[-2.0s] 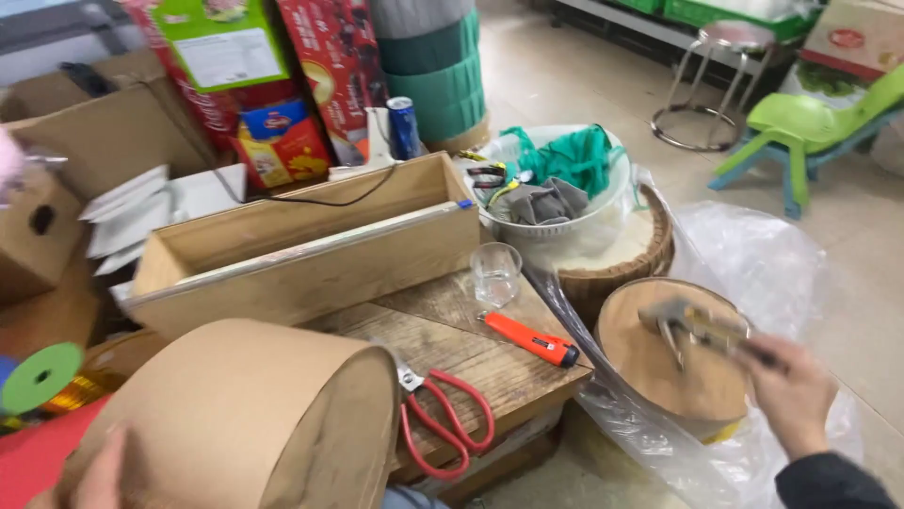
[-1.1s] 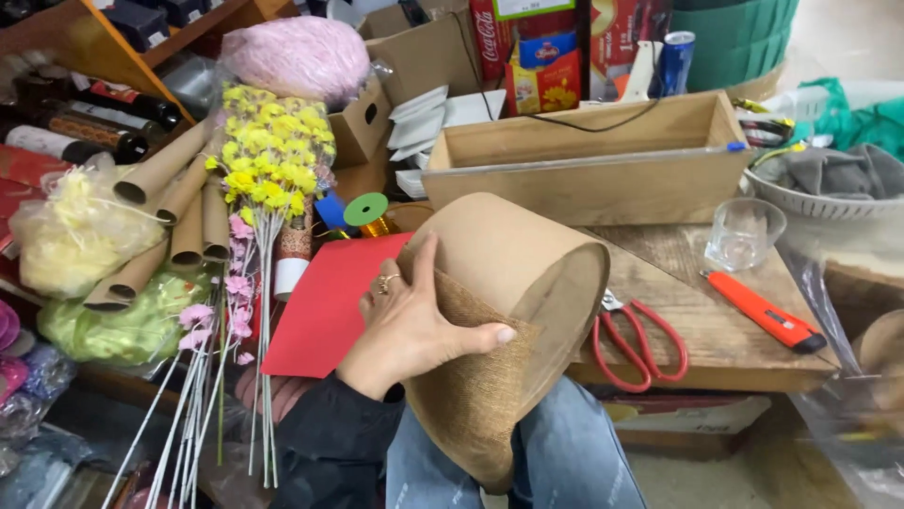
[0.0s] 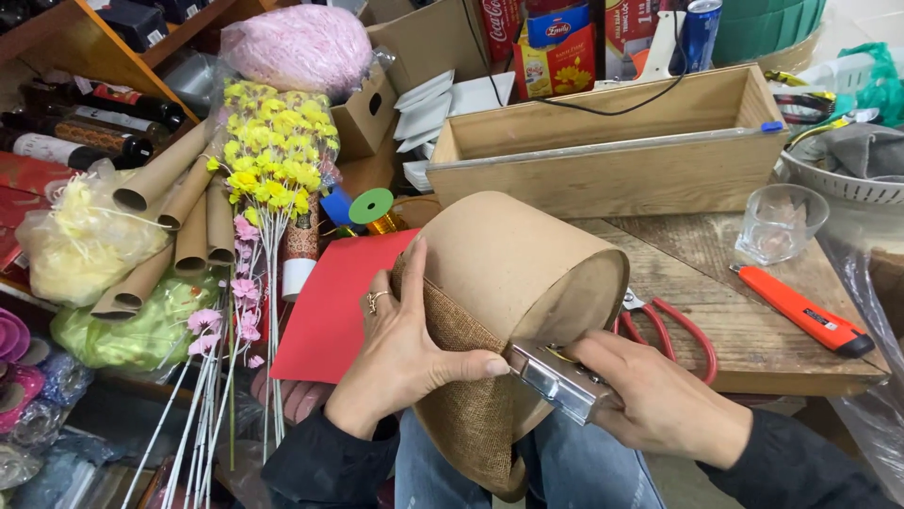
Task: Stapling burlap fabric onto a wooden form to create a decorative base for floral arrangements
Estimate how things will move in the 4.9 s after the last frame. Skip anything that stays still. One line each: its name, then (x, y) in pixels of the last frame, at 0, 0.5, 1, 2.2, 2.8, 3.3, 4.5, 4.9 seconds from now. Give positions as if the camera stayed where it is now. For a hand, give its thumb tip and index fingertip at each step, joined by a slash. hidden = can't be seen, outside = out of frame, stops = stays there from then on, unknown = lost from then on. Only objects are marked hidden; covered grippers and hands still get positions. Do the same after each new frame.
metal staple gun: (562, 379) (547, 362) (674, 378) (774, 405) (596, 383) (589, 374) (579, 349) (597, 345)
round wooden form: (520, 290) (515, 271) (512, 264) (549, 315) (529, 319) (530, 306) (518, 298) (520, 289)
brown burlap fabric: (466, 396) (469, 393) (516, 381) (652, 243) (635, 247) stops
left hand: (504, 371)/(416, 230) (498, 359)/(405, 236) (526, 313)/(423, 244) (543, 296)/(543, 254) (523, 310)/(549, 288) (531, 309)/(561, 295) (536, 296)/(554, 283) (547, 295)/(567, 282)
right hand: (594, 405)/(579, 378) (563, 363)/(571, 355) (662, 406)/(673, 386) (756, 429)/(783, 375) (609, 400)/(624, 363) (609, 391)/(628, 352) (613, 386)/(620, 341) (624, 371)/(635, 345)

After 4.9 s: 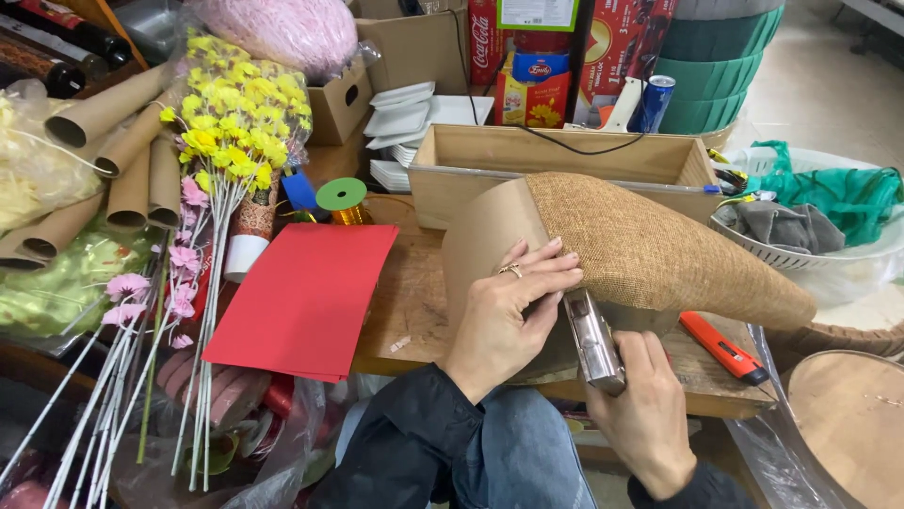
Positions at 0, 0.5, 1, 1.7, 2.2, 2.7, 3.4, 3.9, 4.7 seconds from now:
metal staple gun: (595, 341) (583, 355) (625, 354) (680, 353) (730, 379) stops
round wooden form: (534, 283) (541, 285) (484, 283) (484, 277) (493, 274) (494, 284) (493, 295) stops
brown burlap fabric: (650, 254) (640, 253) (589, 291) (520, 308) (506, 339) (504, 350) (507, 404) (510, 417) (502, 397)
left hand: (556, 291)/(582, 280) (535, 284)/(563, 276) (397, 226)/(412, 213) (418, 185)/(416, 185) (429, 278)/(399, 237) (431, 332)/(418, 263) (418, 351)/(412, 358) (417, 353)/(406, 360) (408, 334)/(408, 331)
right hand: (595, 373)/(610, 350) (583, 402)/(598, 356) unknown

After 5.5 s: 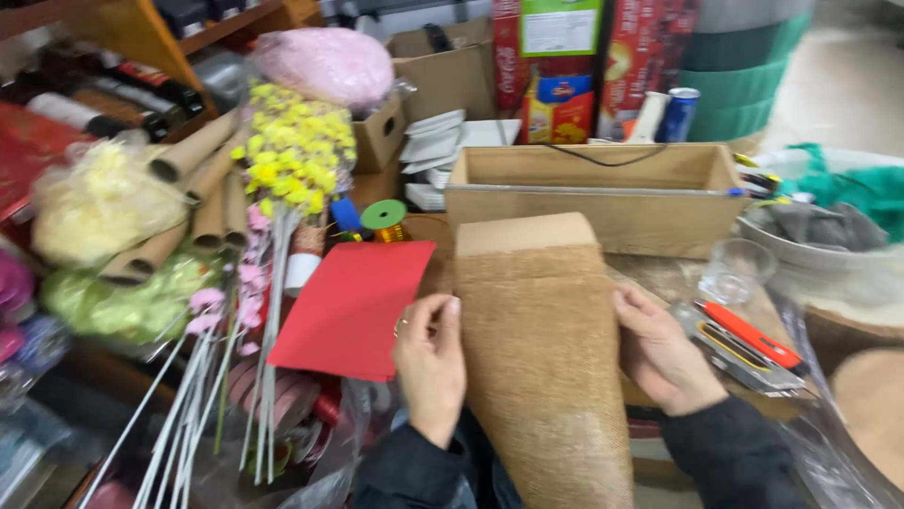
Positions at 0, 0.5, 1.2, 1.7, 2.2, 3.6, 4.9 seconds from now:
metal staple gun: (734, 353) (734, 353) (734, 353) (716, 333) (716, 345) (585, 340) hidden
round wooden form: (530, 290) (563, 281) (575, 279) (573, 280) (569, 276) (552, 266) (581, 300)
brown burlap fabric: (544, 370) (486, 349) (514, 341) (512, 347) (512, 350) (494, 350) (671, 317)
left hand: (449, 305)/(452, 303) (558, 307)/(470, 214) (568, 303)/(487, 209) (566, 306)/(485, 214) (569, 308)/(483, 218) (554, 329)/(455, 238) (567, 312)/(576, 286)
right hand: (607, 304)/(598, 294) (542, 322)/(556, 309) (620, 334)/(623, 320) (672, 380)/(725, 346) (719, 395)/(711, 335) (584, 346)/(593, 330) unknown

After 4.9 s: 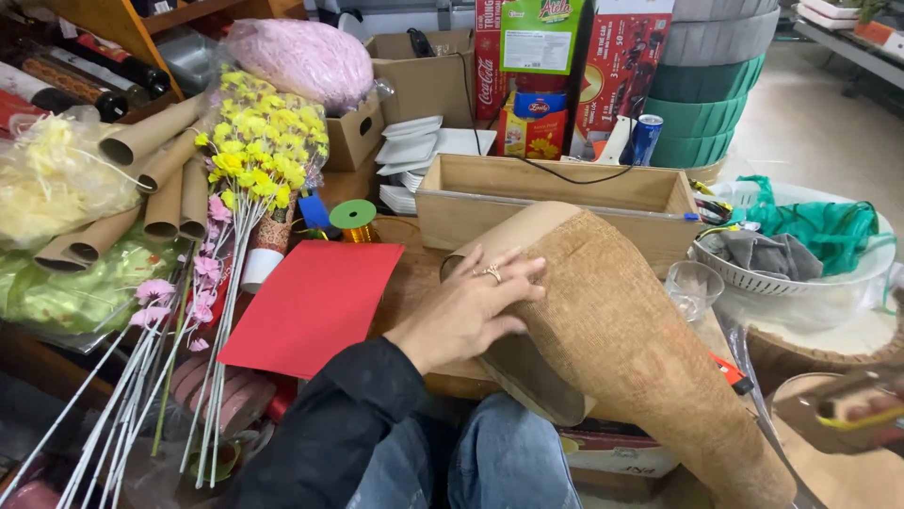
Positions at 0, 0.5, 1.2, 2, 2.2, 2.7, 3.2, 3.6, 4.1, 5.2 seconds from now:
metal staple gun: hidden hidden (760, 423) (535, 346) (490, 334) (473, 327) (468, 326) (509, 354) (653, 345) (699, 392)
round wooden form: (544, 311) (505, 287) (465, 295) (436, 303) (434, 301) (427, 300) (420, 296) (428, 303) (458, 310) (477, 318)
brown burlap fabric: (629, 332) (602, 285) (543, 252) (480, 230) (481, 226) (474, 227) (463, 229) (476, 229) (545, 258) (487, 356)
left hand: (530, 322)/(540, 297) (483, 339)/(515, 307) (452, 308)/(477, 288) (436, 291)/(436, 291) (431, 297)/(434, 287) (420, 307)/(435, 288) (416, 321)/(428, 288) (428, 312)/(433, 289) (385, 275)/(392, 269) (439, 361)/(383, 305)

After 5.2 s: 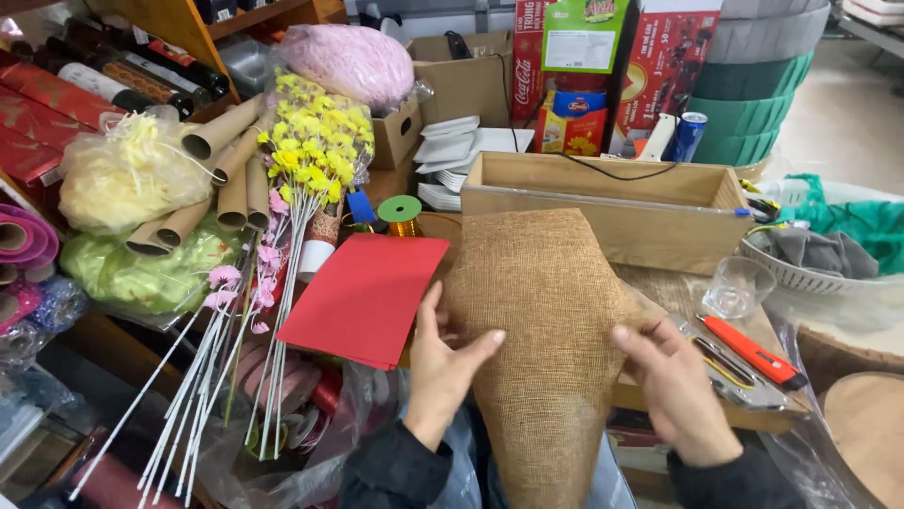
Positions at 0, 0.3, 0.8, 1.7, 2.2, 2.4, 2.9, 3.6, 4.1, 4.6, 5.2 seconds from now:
round wooden form: (530, 297) (532, 301) (534, 309) (534, 322) (543, 327) (544, 323) (548, 318) (547, 309) (548, 313) (545, 316) (551, 322)
brown burlap fabric: (540, 332) (541, 345) (541, 353) (540, 370) (550, 372) (548, 371) (557, 358) (552, 347) (550, 354) (552, 358) (552, 362)
left hand: (497, 334)/(441, 284) (483, 333)/(445, 278) (487, 370)/(480, 332) (488, 412)/(477, 344) (501, 418)/(489, 351) (500, 414)/(488, 335) (493, 408)/(490, 367) (495, 393)/(486, 374) (478, 370)/(480, 326) (489, 389)/(488, 333) (485, 380)/(479, 378)
right hand: (615, 334)/(625, 326) (615, 352)/(640, 286) (624, 377)/(625, 335) (618, 391)/(627, 335) (620, 392)/(635, 335) (624, 395)/(632, 335) (636, 414)/(623, 370) (640, 415)/(635, 378) (643, 377)/(634, 319) (628, 408)/(629, 344) (638, 397)/(633, 387)

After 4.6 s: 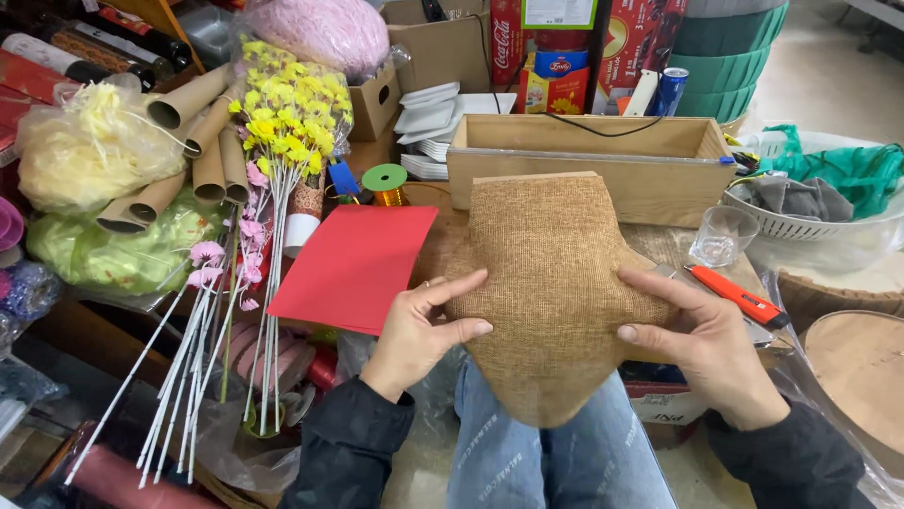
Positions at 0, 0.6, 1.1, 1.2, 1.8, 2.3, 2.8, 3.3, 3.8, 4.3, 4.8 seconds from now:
round wooden form: (540, 254) (546, 257) (547, 255) (546, 254) (544, 251) (545, 252) (544, 254) (542, 252) (536, 248) (569, 256) (578, 245)
brown burlap fabric: (548, 294) (549, 296) (547, 296) (546, 296) (546, 293) (551, 298) (551, 307) (544, 308) (515, 306) (509, 278) (521, 266)
left hand: (488, 328)/(484, 275) (484, 317)/(478, 316) (485, 278)/(477, 281) (485, 277)/(477, 279) (478, 252)/(469, 258) (478, 263)/(465, 270) (476, 267)/(465, 275) (459, 266)/(453, 262) (497, 272)/(432, 214) (531, 320)/(463, 195) (549, 300)/(479, 182)
right hand: (623, 335)/(621, 276) (632, 323)/(628, 314) (636, 280)/(636, 279) (636, 277)/(634, 276) (630, 265)/(636, 269) (631, 266)/(625, 266) (630, 274)/(612, 260) (622, 279)/(616, 277) (583, 302)/(583, 299) (523, 323)/(524, 320) (544, 307)/(541, 304)

